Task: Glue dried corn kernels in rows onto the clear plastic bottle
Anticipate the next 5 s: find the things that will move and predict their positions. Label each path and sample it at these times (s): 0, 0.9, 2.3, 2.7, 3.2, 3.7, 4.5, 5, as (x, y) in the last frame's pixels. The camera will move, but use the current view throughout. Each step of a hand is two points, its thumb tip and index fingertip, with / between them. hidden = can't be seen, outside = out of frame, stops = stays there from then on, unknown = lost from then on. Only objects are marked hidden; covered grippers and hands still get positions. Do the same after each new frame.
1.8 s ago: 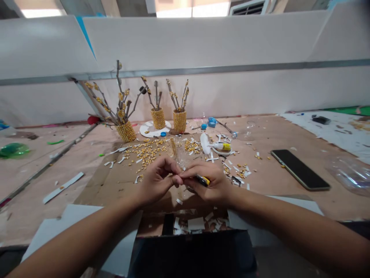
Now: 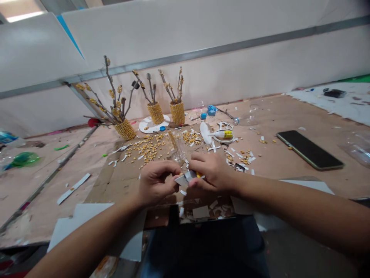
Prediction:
yellow and black utility knife: (191, 176) (192, 180) (205, 165) (208, 184) (206, 167) (204, 159) (201, 161) (198, 146)
dried corn kernel: (175, 178) (175, 181) (186, 180) (187, 178) (185, 163) hidden hidden hidden
left hand: (187, 176)/(181, 183) (188, 181)/(182, 185) (187, 181)/(184, 185) (186, 179)/(187, 184) (189, 164)/(185, 166) (173, 151)/(167, 146) (186, 161)/(185, 166) unknown
right hand: (187, 186)/(192, 176) (188, 189)/(193, 178) (193, 176)/(197, 169) (190, 183)/(187, 182) (192, 168)/(186, 165) (192, 160)/(189, 158) (186, 163)/(184, 163) (189, 148)/(187, 145)

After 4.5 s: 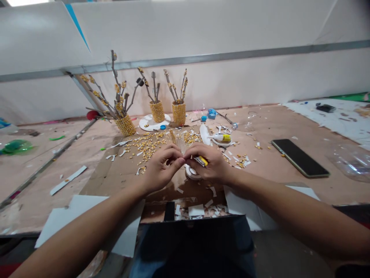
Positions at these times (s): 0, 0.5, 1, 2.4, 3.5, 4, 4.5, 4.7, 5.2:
yellow and black utility knife: (201, 161) (198, 146) (198, 145) (203, 147) (211, 148) (209, 155) (212, 146) (212, 146) (214, 153)
white tape roll: (193, 171) (193, 171) (193, 171) (193, 171) (193, 171) (193, 171) (197, 167) (196, 170) (145, 127)
right hand: (186, 161)/(184, 161) (189, 147)/(187, 145) (188, 147)/(188, 146) (194, 146)/(188, 146) (211, 161)/(210, 159) (211, 165)/(214, 164) (215, 158)/(211, 158) (215, 157)/(213, 156) (219, 164)/(214, 163)

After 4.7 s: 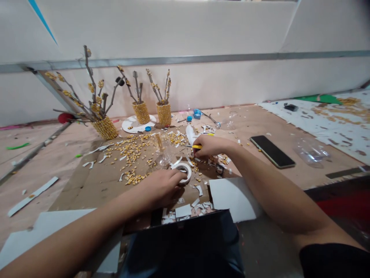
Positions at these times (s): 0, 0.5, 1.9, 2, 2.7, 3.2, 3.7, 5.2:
yellow and black utility knife: (197, 147) (200, 153) (184, 162) (184, 165) (177, 166) (177, 165) (186, 144) (183, 158)
white tape roll: (182, 172) (123, 131) (104, 149) stops
dried corn kernel: hidden hidden hidden hidden (167, 162) (166, 162) (168, 171) hidden
left hand: (181, 187)/(186, 182) (120, 142)/(114, 136) (174, 169)/(174, 173) (174, 170)/(176, 174) (169, 162)/(167, 166) (170, 162)/(166, 166) (169, 167)/(165, 171) (156, 160)/(148, 144)
right hand: (200, 157)/(198, 157) (204, 163)/(200, 163) (174, 172)/(179, 165) (177, 169)/(180, 166) (172, 173)/(177, 168) (172, 170)/(177, 168) (183, 150)/(190, 158) (174, 161)/(175, 160)

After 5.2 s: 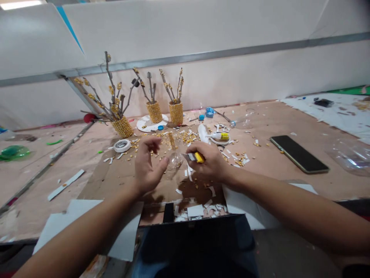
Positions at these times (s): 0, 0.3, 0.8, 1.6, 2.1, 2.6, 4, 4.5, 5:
yellow and black utility knife: (195, 157) (192, 148) (195, 148) (196, 147) (210, 131) (209, 142) hidden (200, 158) (200, 160)
left hand: (169, 158)/(161, 142) (173, 156)/(165, 128) (177, 157)/(175, 139) (179, 158)/(176, 142) (177, 158)/(174, 136) (157, 137)/(155, 138) (178, 171)/(180, 174) (185, 165)/(180, 164) (186, 165)/(185, 162)
right hand: (187, 159)/(187, 158) (185, 151)/(184, 150) (185, 150)/(184, 149) (185, 148)/(188, 150) (198, 131)/(200, 135) (211, 156)/(214, 155) unknown

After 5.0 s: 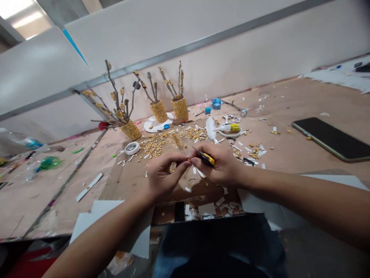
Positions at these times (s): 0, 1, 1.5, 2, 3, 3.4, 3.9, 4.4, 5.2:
yellow and black utility knife: (205, 158) (214, 140) (212, 142) (211, 142) (208, 148) (207, 151) (204, 160) (201, 181) (200, 192)
left hand: (190, 164)/(190, 161) (157, 152)/(155, 151) (155, 155)/(156, 156) (149, 151)/(153, 145) (153, 155)/(156, 155) (153, 155)/(152, 156) (150, 149)/(150, 151) (162, 160)/(161, 164) (191, 173)/(188, 173)
right hand: (191, 162)/(193, 163) (197, 140)/(211, 147) (198, 143)/(208, 149) (197, 143)/(207, 149) (196, 151)/(206, 155) (197, 154)/(203, 157) (200, 162)/(197, 163) (192, 172)/(187, 167) (191, 177)/(187, 175)

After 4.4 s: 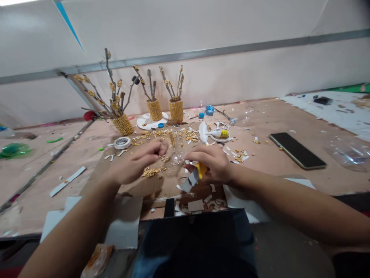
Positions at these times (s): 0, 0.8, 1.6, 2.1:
yellow and black utility knife: (195, 175) (194, 185) (189, 166) (190, 167)
left hand: (159, 155)/(157, 158) (188, 167)/(183, 169) (185, 162)/(178, 167) (183, 168)/(179, 172)
right hand: (187, 168)/(184, 162) (187, 172)/(183, 170) (180, 176)/(192, 165) (179, 178)/(193, 165)

